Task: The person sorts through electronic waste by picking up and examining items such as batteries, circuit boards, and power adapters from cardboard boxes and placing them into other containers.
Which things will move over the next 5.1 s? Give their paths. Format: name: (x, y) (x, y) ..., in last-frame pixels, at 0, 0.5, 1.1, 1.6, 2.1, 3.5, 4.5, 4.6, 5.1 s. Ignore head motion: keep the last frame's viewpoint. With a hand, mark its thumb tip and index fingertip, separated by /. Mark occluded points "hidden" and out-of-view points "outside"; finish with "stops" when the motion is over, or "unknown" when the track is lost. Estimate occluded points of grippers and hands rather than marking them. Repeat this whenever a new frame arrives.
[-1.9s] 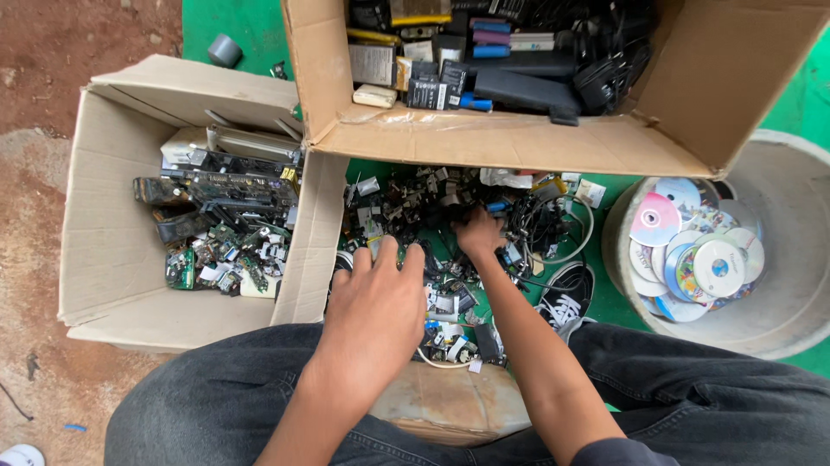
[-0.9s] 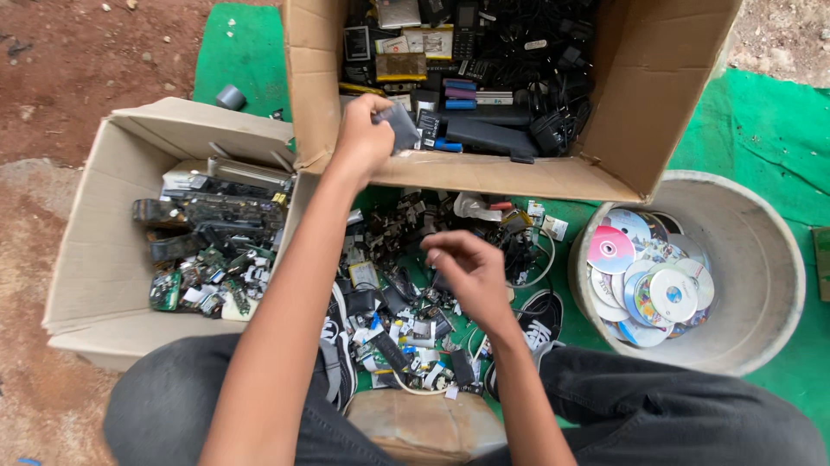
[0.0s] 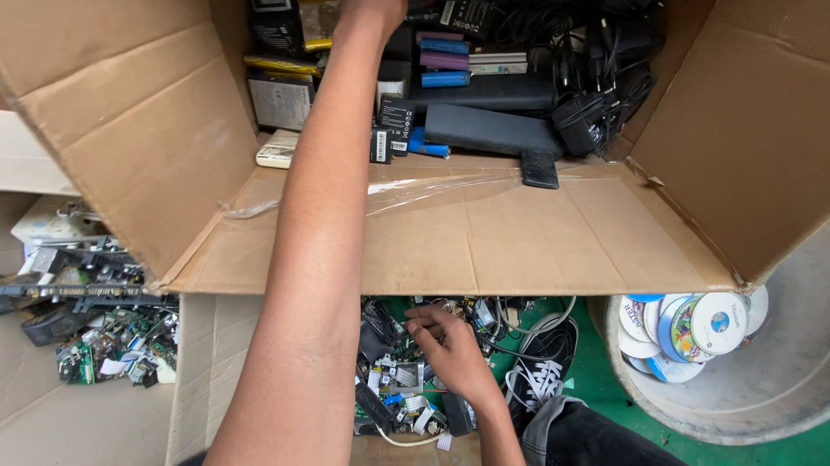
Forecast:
yellow and blue pouch battery: hidden hidden hidden hidden hidden (437, 442) (415, 192) (411, 86) hidden
left hand: (425, 24)/(442, 10) (438, 46)/(463, 51) (461, 331)/(476, 318) (467, 296)/(465, 283) (454, 287)/(458, 279) (416, 427)/(405, 391) (432, 340)/(428, 326) (449, 345)/(434, 325) (460, 339)/(459, 333)
right hand: (415, 327)/(403, 318) (423, 332)/(415, 319) (433, 357)/(427, 351) (427, 348)/(423, 348) (429, 355)/(422, 356) outside/(447, 427) (440, 221)/(441, 176) (429, 106)/(429, 67) outside

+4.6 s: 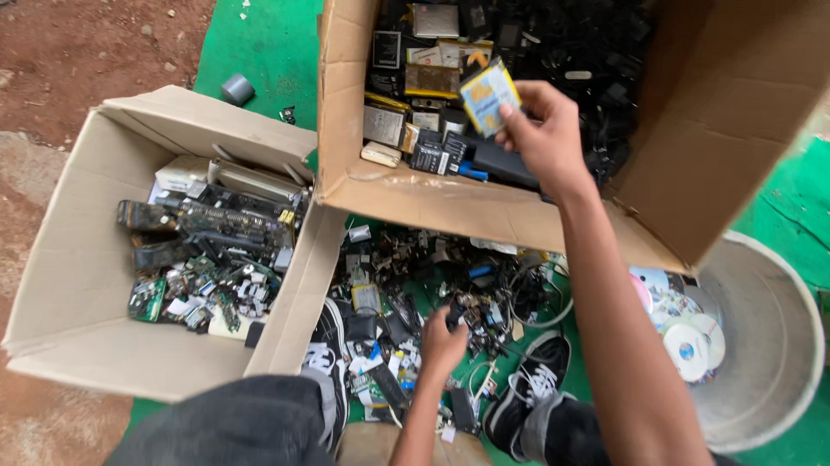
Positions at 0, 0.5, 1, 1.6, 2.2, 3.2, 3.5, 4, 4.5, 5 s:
yellow and blue pouch battery: (490, 98) hidden hidden (403, 13) stops
black power adapter with cable: hidden hidden hidden hidden hidden (482, 305) (466, 304) (499, 310) (514, 320) (588, 241)
left hand: (467, 322)/(453, 310) (469, 335)/(467, 334) (479, 343)/(468, 329) (453, 335)/(455, 331) (420, 286)/(411, 263) (488, 321)/(493, 327) (463, 315)/(475, 317) (459, 295)/(475, 297) (478, 318)/(494, 294) (448, 287)/(464, 272)
right hand: (502, 107)/(504, 88) (435, 30)/(438, 36) unknown

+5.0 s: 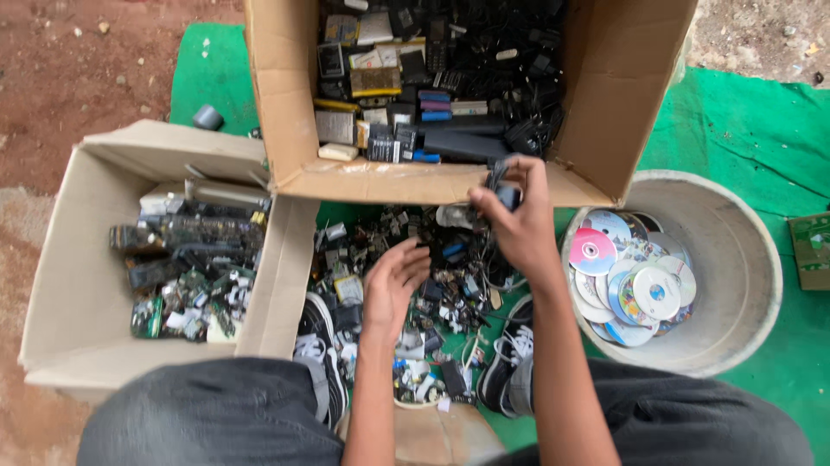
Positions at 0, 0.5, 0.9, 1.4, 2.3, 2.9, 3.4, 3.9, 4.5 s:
black power adapter with cable: (503, 188) (472, 37) outside hidden hidden hidden hidden hidden hidden
broken phone with exposed circuit board: hidden hidden hidden hidden (386, 293) (386, 293) (380, 300) (421, 252) (429, 253)
left hand: (403, 257)/(419, 243) (442, 243)/(453, 239) (455, 156)/(460, 151) (446, 248)/(470, 195) (367, 197)/(374, 192) (378, 204)/(382, 193) (372, 205)/(378, 194) (374, 209)/(379, 194) (375, 208)/(379, 187)
right hand: (471, 194)/(505, 171) (486, 18)/(479, 27) outside (448, 0)/outside (458, 262)/(450, 256) (402, 299)/(408, 290) (382, 298)/(393, 304) (430, 262)/(417, 254) (442, 229)/(402, 254)

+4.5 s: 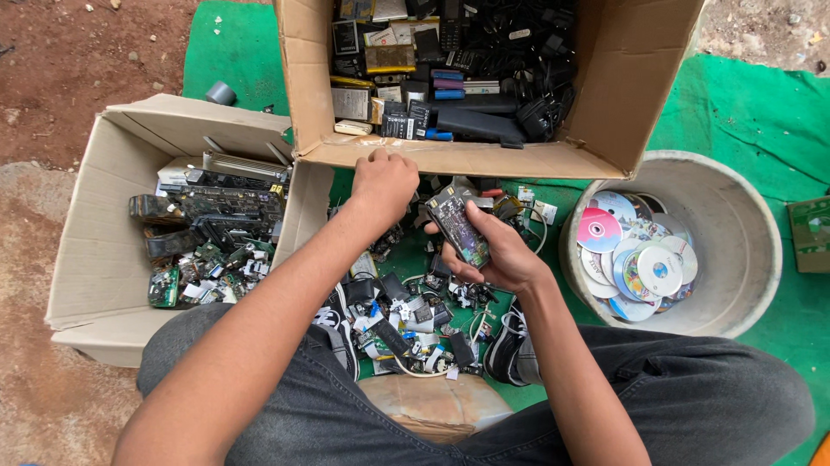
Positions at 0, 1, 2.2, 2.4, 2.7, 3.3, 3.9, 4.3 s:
broken phone with exposed circuit board: (459, 225) (404, 17) hidden hidden hidden hidden hidden hidden
black phone battery with white print: (359, 290) (359, 290) (359, 290) (359, 290) (359, 290) (359, 290) (377, 274) (394, 258)
left hand: (398, 187)/(402, 166) (414, 191)/(414, 197) (423, 192)/(424, 204) (414, 167)/(421, 176) (418, 162)/(421, 168) (396, 163)/(400, 171) (407, 160)/(411, 171) (412, 160)/(413, 168)
right hand: (473, 202)/(433, 226) (413, 25)/(409, 4) unknown

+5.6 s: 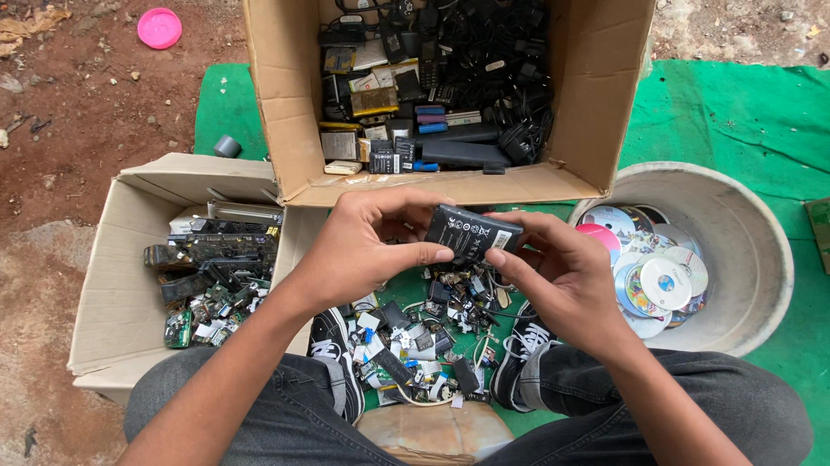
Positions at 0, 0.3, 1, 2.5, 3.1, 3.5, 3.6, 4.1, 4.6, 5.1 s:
black phone battery with white print: (472, 237) (471, 234) (458, 230) (461, 181) (401, 90) (372, 87) (369, 86) (328, 93) hidden hidden
left hand: (452, 257)/(458, 204) (454, 255)/(456, 209) (459, 246)/(472, 207) (417, 232)/(417, 204) (398, 207)/(404, 210) (398, 211)/(405, 211) (395, 210)/(402, 208) (397, 208)/(395, 207) (394, 210)/(405, 212) (402, 192)/(398, 198)
right hand: (490, 260)/(494, 215) (492, 254)/(495, 215) (474, 266)/(470, 247) (473, 198)/(477, 171) (411, 100)/(411, 96) (384, 95)/(383, 84) (381, 97)/(378, 79) (329, 87)/(332, 89) (336, 98)/(330, 98) (404, 207)/(394, 204)

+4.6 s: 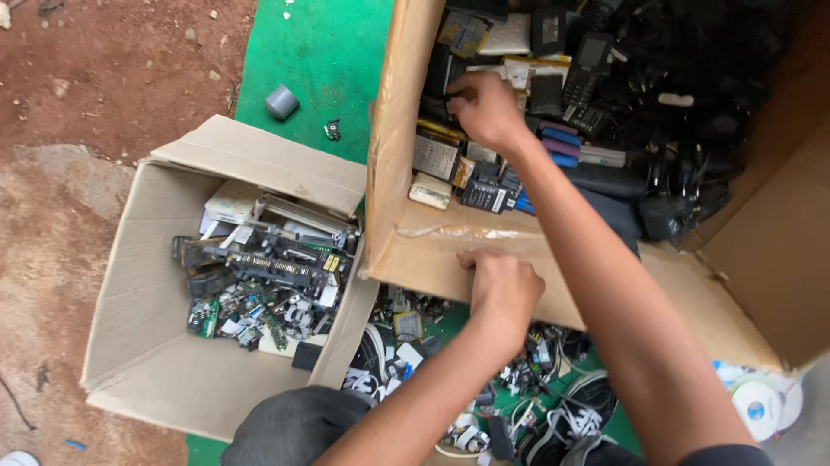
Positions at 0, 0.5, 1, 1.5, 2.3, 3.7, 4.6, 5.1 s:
black phone battery with barcode label: (444, 365) (444, 365) (444, 365) (486, 390) outside (519, 124) (467, 41) (470, 38)
left hand: (496, 284)/(505, 279) (519, 274)/(505, 268) (475, 340)/(484, 333) (446, 367)/(434, 329) outside (499, 299)/(498, 287) (496, 316)/(499, 313) (490, 307)/(490, 299)
right hand: (457, 100)/(446, 93) (576, 414)/(560, 402) outside outside outside (517, 124)/(519, 114) (482, 34)/(495, 19) (511, 101)/(499, 98)

